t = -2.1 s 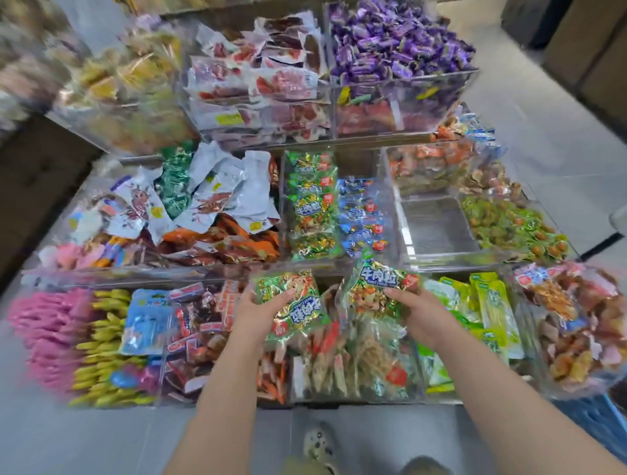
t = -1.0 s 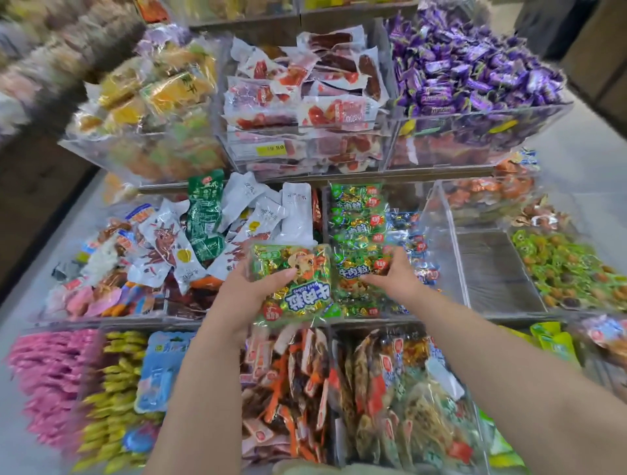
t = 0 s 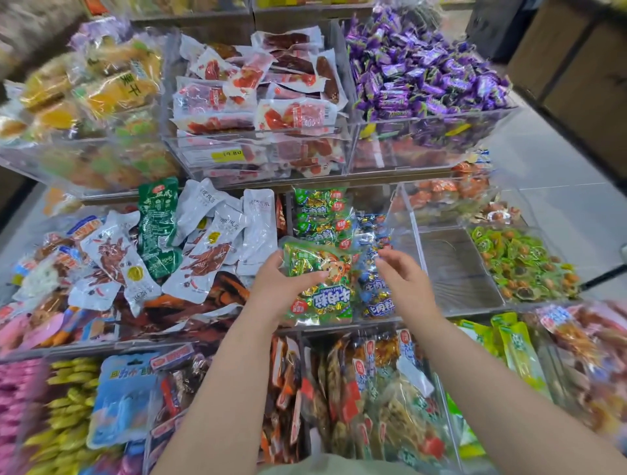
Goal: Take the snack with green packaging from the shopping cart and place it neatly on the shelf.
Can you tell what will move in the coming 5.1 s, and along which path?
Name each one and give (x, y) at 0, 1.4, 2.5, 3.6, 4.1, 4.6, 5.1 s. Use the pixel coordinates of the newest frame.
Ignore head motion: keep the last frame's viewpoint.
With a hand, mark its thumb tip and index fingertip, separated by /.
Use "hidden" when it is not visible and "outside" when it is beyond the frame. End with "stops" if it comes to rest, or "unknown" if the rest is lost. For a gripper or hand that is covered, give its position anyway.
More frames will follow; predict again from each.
green beef snack packet: (318, 282) (249, 257) (368, 253) (342, 300) (352, 295) stops
left hand: (327, 265)/(287, 246) (249, 237)/(234, 235) (337, 262)/(323, 242) (340, 322)/(340, 259) (367, 307)/(341, 231) (332, 299)/(332, 236) (342, 312)/(339, 232)
right hand: (372, 260)/(374, 252) (345, 285)/(337, 275) (365, 266)/(372, 262) (330, 310)/(328, 291) (344, 246)/(339, 229) (349, 238)/(352, 235) (356, 208)/(360, 210)

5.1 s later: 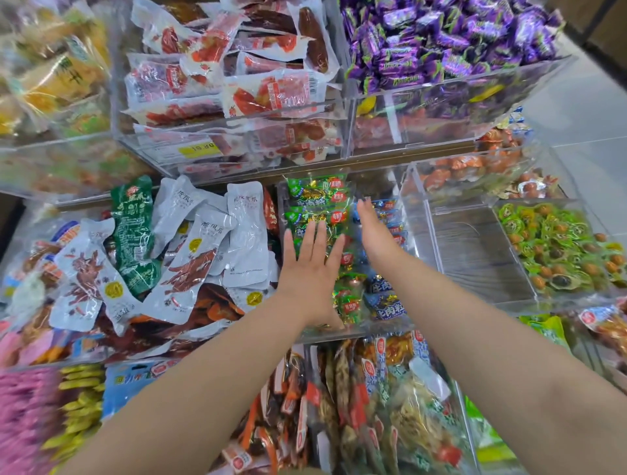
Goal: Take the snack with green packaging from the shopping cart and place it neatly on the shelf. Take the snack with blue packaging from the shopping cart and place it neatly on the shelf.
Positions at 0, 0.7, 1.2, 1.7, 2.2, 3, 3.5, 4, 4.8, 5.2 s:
left hand: (346, 320)/(339, 230) (387, 316)/(372, 246) (434, 473)/outside outside outside outside outside outside outside outside
right hand: (359, 198)/(365, 198) (410, 272)/(406, 275) outside outside outside outside outside outside outside outside

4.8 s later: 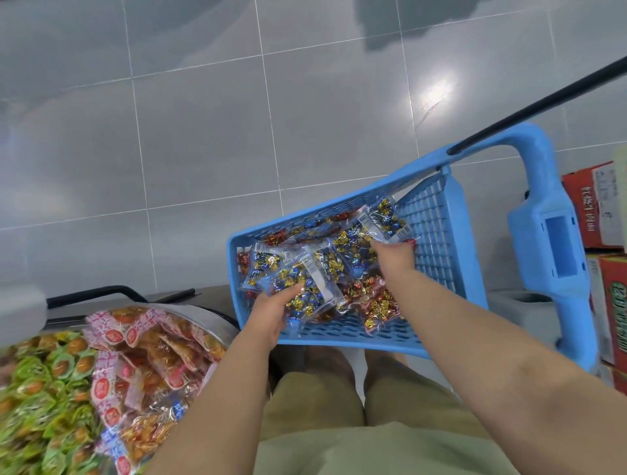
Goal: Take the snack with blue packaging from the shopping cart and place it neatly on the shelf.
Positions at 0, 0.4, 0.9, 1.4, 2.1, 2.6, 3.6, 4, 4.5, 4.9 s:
blue beef snack packet: (305, 287) (283, 295) (286, 290) hidden hidden hidden hidden hidden hidden hidden
blue beef snack packet: (359, 244) (361, 243) (321, 304) (280, 304) (214, 347) outside outside outside outside outside
blue beef snack packet: (388, 218) (388, 218) (388, 218) (377, 232) (308, 268) outside outside outside outside outside
left hand: (303, 286)/(281, 282) (286, 293)/(276, 286) (310, 280)/(301, 274) (279, 296)/(268, 290) (208, 343)/(206, 337) outside outside outside outside outside
right hand: (370, 237)/(382, 248) (375, 243)/(386, 240) (333, 291)/(334, 277) (396, 226)/(417, 246) (310, 270)/(306, 249) outside outside outside unknown

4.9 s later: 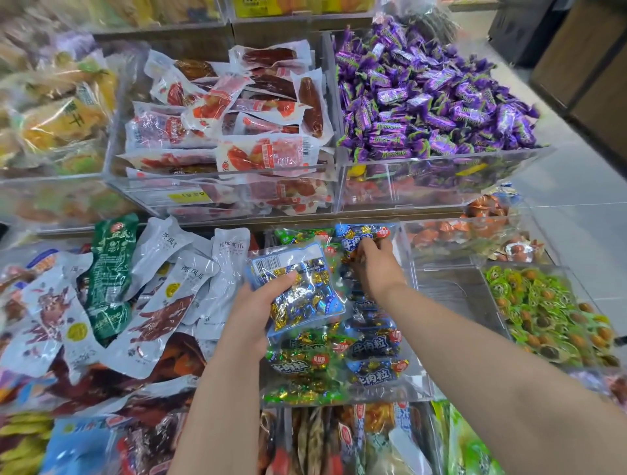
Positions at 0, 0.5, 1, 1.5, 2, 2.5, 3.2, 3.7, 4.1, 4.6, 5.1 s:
blue beef snack packet: hidden hidden (307, 271) (333, 272) (309, 274) (302, 276) (296, 284) (299, 284) (309, 277) (342, 302) (373, 291)
blue beef snack packet: (298, 288) (336, 278) (375, 296) (376, 345) (378, 333) (406, 259) (358, 265) (361, 261) (361, 261) hidden hidden
left hand: (304, 273)/(285, 262) (340, 259)/(307, 251) (349, 262)/(304, 256) (363, 284)/(347, 271) (333, 281)/(302, 273) (312, 263)/(280, 265) (303, 269)/(281, 268) (301, 267)/(287, 260) (297, 270)/(293, 263) (304, 261)/(347, 278) (356, 296)/(335, 267)
right hand: (359, 260)/(358, 252) (347, 281)/(357, 276) (376, 303)/(401, 235) (351, 309)/(369, 255) (367, 298)/(401, 251) (401, 269)/(412, 251) (372, 280)/(364, 240) (374, 256)/(357, 218) (364, 256)/(363, 234) (374, 320)/(357, 308) (380, 300)/(377, 263)

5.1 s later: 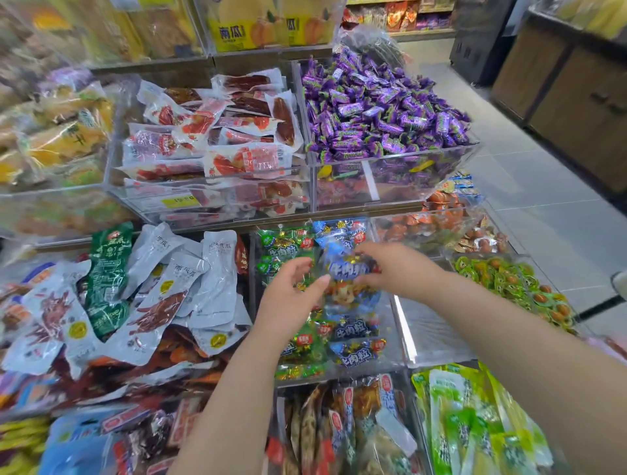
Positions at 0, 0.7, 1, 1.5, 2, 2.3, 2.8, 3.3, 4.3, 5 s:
blue beef snack packet: (349, 277) (343, 256) (341, 245) (337, 254) (343, 257) (343, 257) (343, 257) (343, 257) (343, 257) hidden
left hand: (330, 276)/(312, 255) (349, 311)/(310, 250) (349, 316)/(317, 270) (345, 314)/(311, 254) (345, 308)/(314, 255) (340, 361)/(322, 318) (308, 359)/(300, 301) (312, 349)/(311, 272) (413, 376)/(410, 362) outside
right hand: (353, 281)/(349, 251) (369, 253)/(358, 236) (372, 238)/(358, 219) (342, 275)/(333, 234) (343, 279)/(326, 241) (334, 313)/(330, 307) (309, 317)/(307, 316) (325, 298)/(315, 277) (447, 399)/(438, 386) outside

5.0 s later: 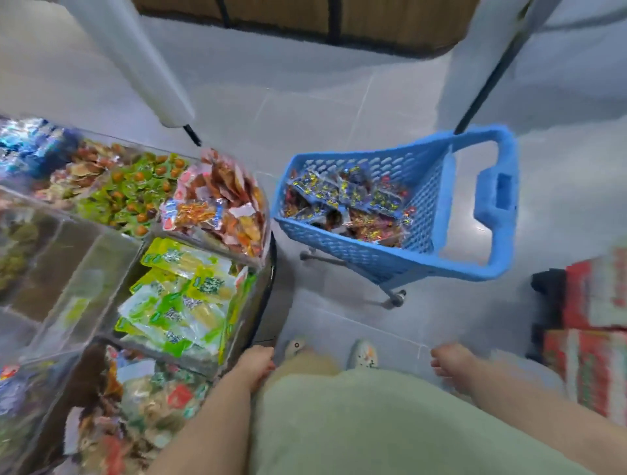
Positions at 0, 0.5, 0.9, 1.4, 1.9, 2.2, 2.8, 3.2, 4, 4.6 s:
blue beef snack packet: hidden (354, 192) (354, 192) (354, 192) (354, 193) (352, 191) (330, 206) (331, 199) (293, 190) (288, 182)
blue beef snack packet: (386, 203) (386, 203) (386, 203) (386, 203) (386, 203) (387, 201) (390, 199) (386, 210) (317, 213) (317, 202)
blue beef snack packet: hidden (330, 194) (330, 194) (330, 194) (330, 194) (330, 194) (330, 194) (330, 194) (330, 194) (360, 174)
left hand: (271, 352)/(273, 357) (300, 267)/(300, 268) (309, 199)/(310, 202) (311, 197)/(312, 200) (318, 197)/(320, 201) (339, 183)/(336, 191) (330, 194)/(304, 203) (333, 184)/(308, 198) (307, 194)/(302, 194) (306, 182)/(301, 186)
right hand: (440, 361)/(436, 361) (427, 315)/(423, 314) (399, 242)/(396, 240) (364, 200)/(365, 209) (360, 197)/(356, 207) (359, 203)/(363, 211) (399, 175)/(406, 190) (389, 205)/(407, 199) (360, 159)/(359, 173) (367, 179)/(372, 176)

